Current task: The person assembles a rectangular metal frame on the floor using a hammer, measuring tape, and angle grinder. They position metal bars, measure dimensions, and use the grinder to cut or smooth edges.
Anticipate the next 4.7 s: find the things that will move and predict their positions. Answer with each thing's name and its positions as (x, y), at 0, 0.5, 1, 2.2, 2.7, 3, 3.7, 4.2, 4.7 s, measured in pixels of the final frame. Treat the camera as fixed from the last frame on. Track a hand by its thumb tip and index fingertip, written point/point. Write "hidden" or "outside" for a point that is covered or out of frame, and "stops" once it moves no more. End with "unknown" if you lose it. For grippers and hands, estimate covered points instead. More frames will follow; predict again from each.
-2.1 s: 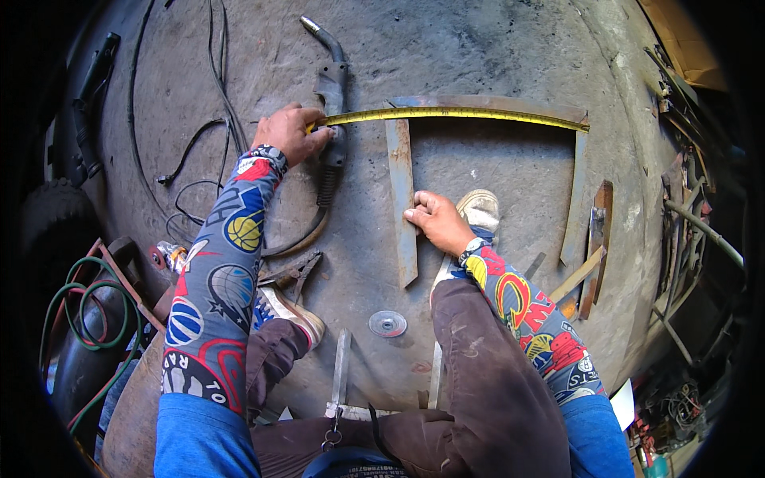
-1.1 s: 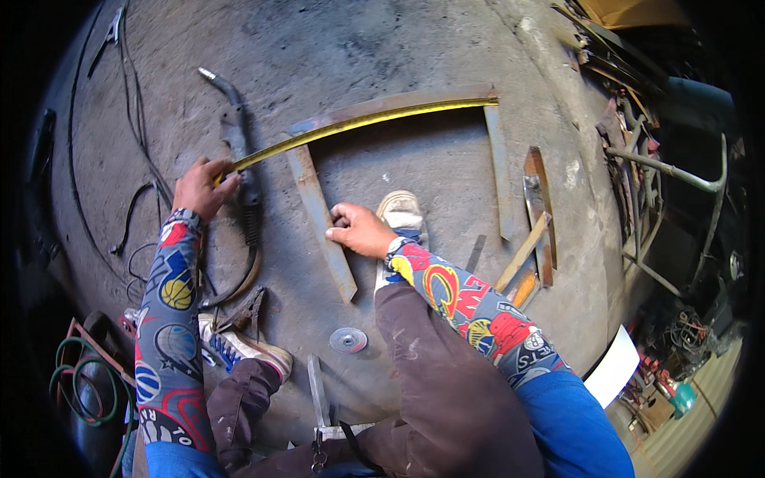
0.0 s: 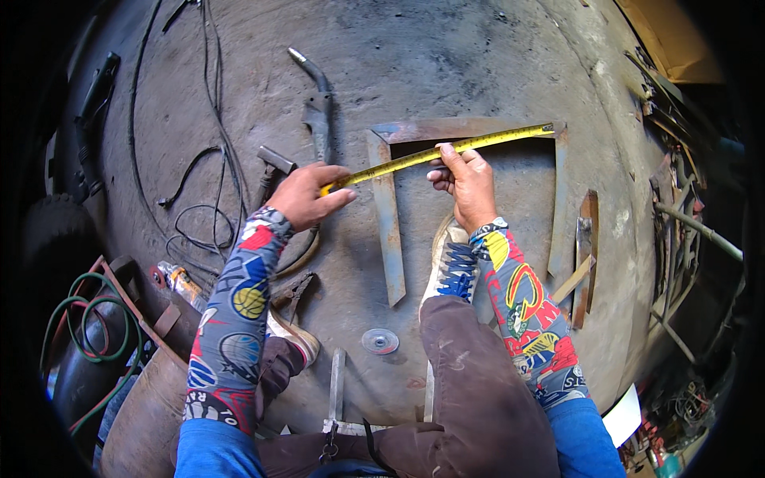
yellow tape measure: (327, 189) (320, 205) (314, 205) (282, 159) (293, 157) (283, 160) (351, 159) (400, 146) (360, 149)
short mitred steel angle bar: (387, 217) (388, 217) (389, 217) (392, 217) (398, 216) (399, 218) (386, 226) stops
left hand: (347, 193)/(342, 176) (332, 191)/(337, 198) (329, 194)/(327, 197) (297, 154)/(283, 157) (308, 148)/(303, 151) (297, 152)/(292, 151) (370, 163)/(359, 156) (416, 152)/(399, 144) (379, 158)/(363, 146)
right hand: (449, 143)/(442, 154) (383, 209)/(388, 205) (387, 208)/(387, 203) (387, 206)/(390, 203) (393, 217)/(399, 212) (412, 231)/(422, 218) (383, 228)/(389, 219) (376, 226)/(381, 213) (382, 225)/(388, 214)

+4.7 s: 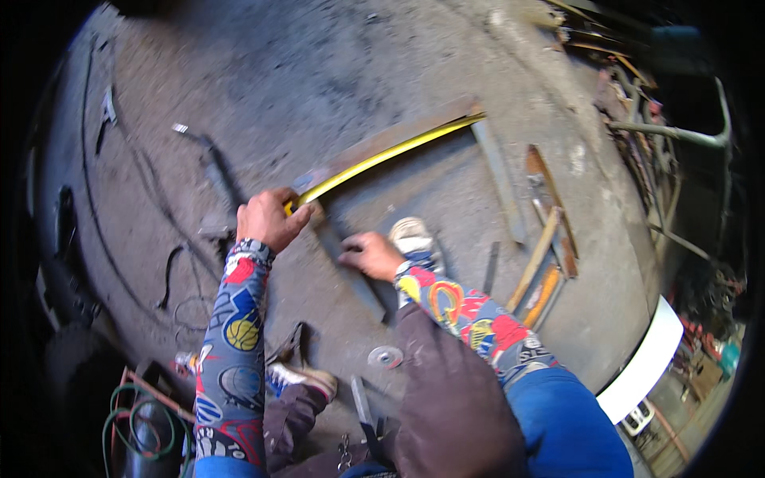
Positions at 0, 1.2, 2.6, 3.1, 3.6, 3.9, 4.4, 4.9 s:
yellow tape measure: (290, 207) (271, 215) (270, 225) (276, 236) (279, 233) (287, 234) (296, 245) (290, 277)
short mitred steel angle bar: (348, 263) (347, 256) (345, 255) (345, 253) (346, 251) (349, 248) stops
left hand: (308, 209)/(294, 201) (282, 223)/(273, 209) (284, 229)/(275, 215) (290, 237)/(281, 225) (292, 236)/(284, 225) (299, 238)/(288, 227) (306, 246)/(299, 237) (305, 275)/(279, 244)
right hand: (341, 259)/(345, 247) (348, 255)/(348, 250) (347, 257)/(351, 254) (347, 255)/(350, 254) (350, 254)/(350, 252) (354, 254)/(355, 249) stops

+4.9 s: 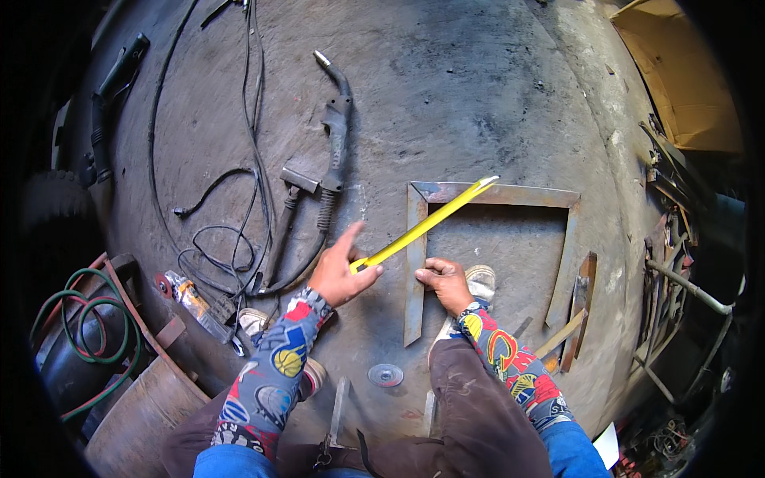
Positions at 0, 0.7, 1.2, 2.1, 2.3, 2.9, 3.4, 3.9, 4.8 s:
yellow tape measure: (359, 265) (398, 288) (398, 279) (402, 275) stops
left hand: (378, 272)/(361, 229) (410, 281)/(400, 264) (413, 274)/(404, 256) stops
right hand: (417, 273)/(417, 268) (418, 286)/(420, 285) stops

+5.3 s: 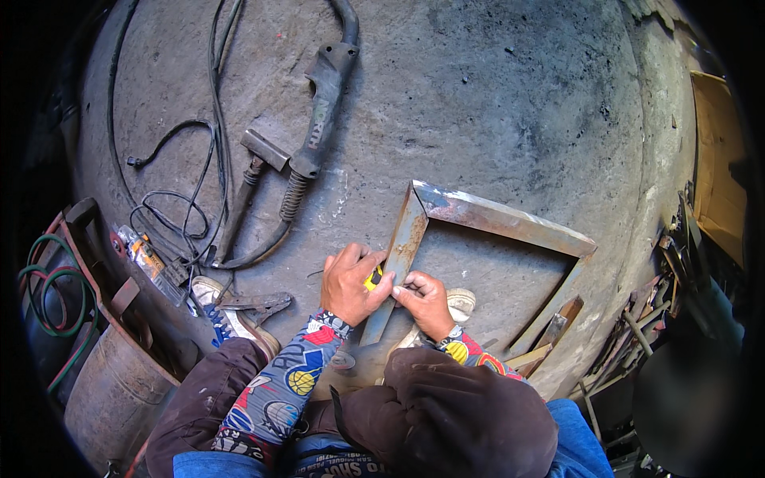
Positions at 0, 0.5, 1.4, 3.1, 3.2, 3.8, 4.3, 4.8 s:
yellow tape measure: (374, 278) (374, 277) (372, 276) (401, 311) (409, 316) (301, 256) (359, 220) (352, 223)
left hand: (389, 278)/(383, 256) (390, 277)/(384, 255) (390, 276)/(384, 254) (414, 321)/(402, 243) (427, 328)/(421, 243) (307, 271)/(318, 238) (373, 240)/(372, 211) (365, 238)/(367, 211)
right hand: (393, 289)/(396, 289) (396, 285)/(396, 281) (396, 284)/(395, 282) (429, 302)/(424, 287) (427, 308)/(419, 293) (605, 294)/(586, 278) (423, 292)/(434, 271) (390, 274)/(401, 255)

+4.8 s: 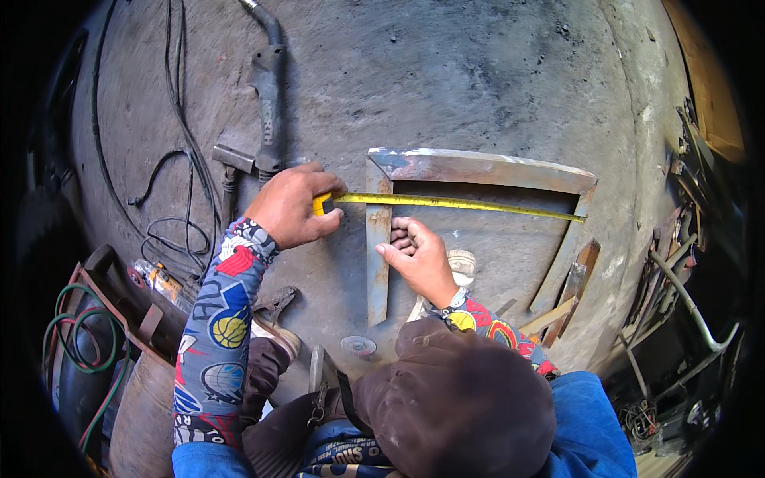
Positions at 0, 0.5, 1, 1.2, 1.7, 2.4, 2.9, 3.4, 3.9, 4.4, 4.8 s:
left hand: (337, 216)/(336, 191) (339, 214)/(340, 187) (337, 214)/(338, 188) (342, 215)/(339, 190) (339, 215)/(339, 189) (337, 214)/(337, 189) (339, 215)/(339, 190) (342, 221)/(339, 197) (345, 213)/(341, 201) (346, 203)/(341, 200) (346, 198)/(340, 199)

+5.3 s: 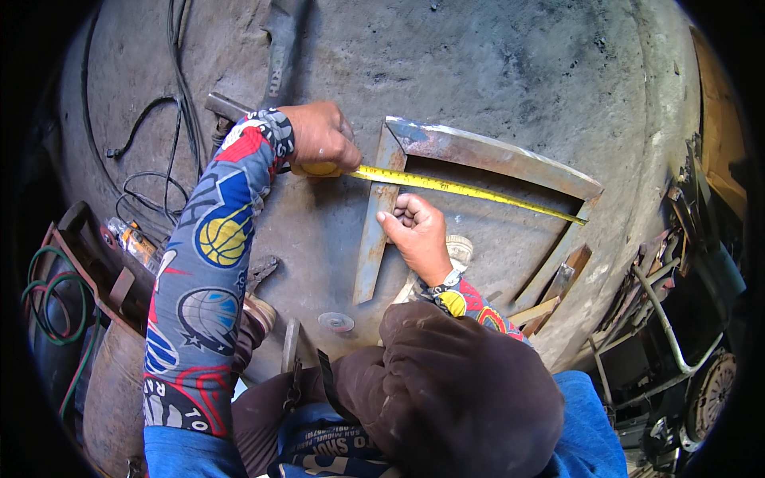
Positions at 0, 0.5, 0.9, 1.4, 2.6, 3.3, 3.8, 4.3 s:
yellow tape measure: (320, 166) (332, 161) (271, 231) hidden (306, 288) stops
left hand: (351, 165)/(339, 164) (349, 175)/(345, 173) (278, 219)/(282, 162) (341, 242)/(319, 211) (387, 239)/(366, 197) (384, 243)/(363, 218) stops

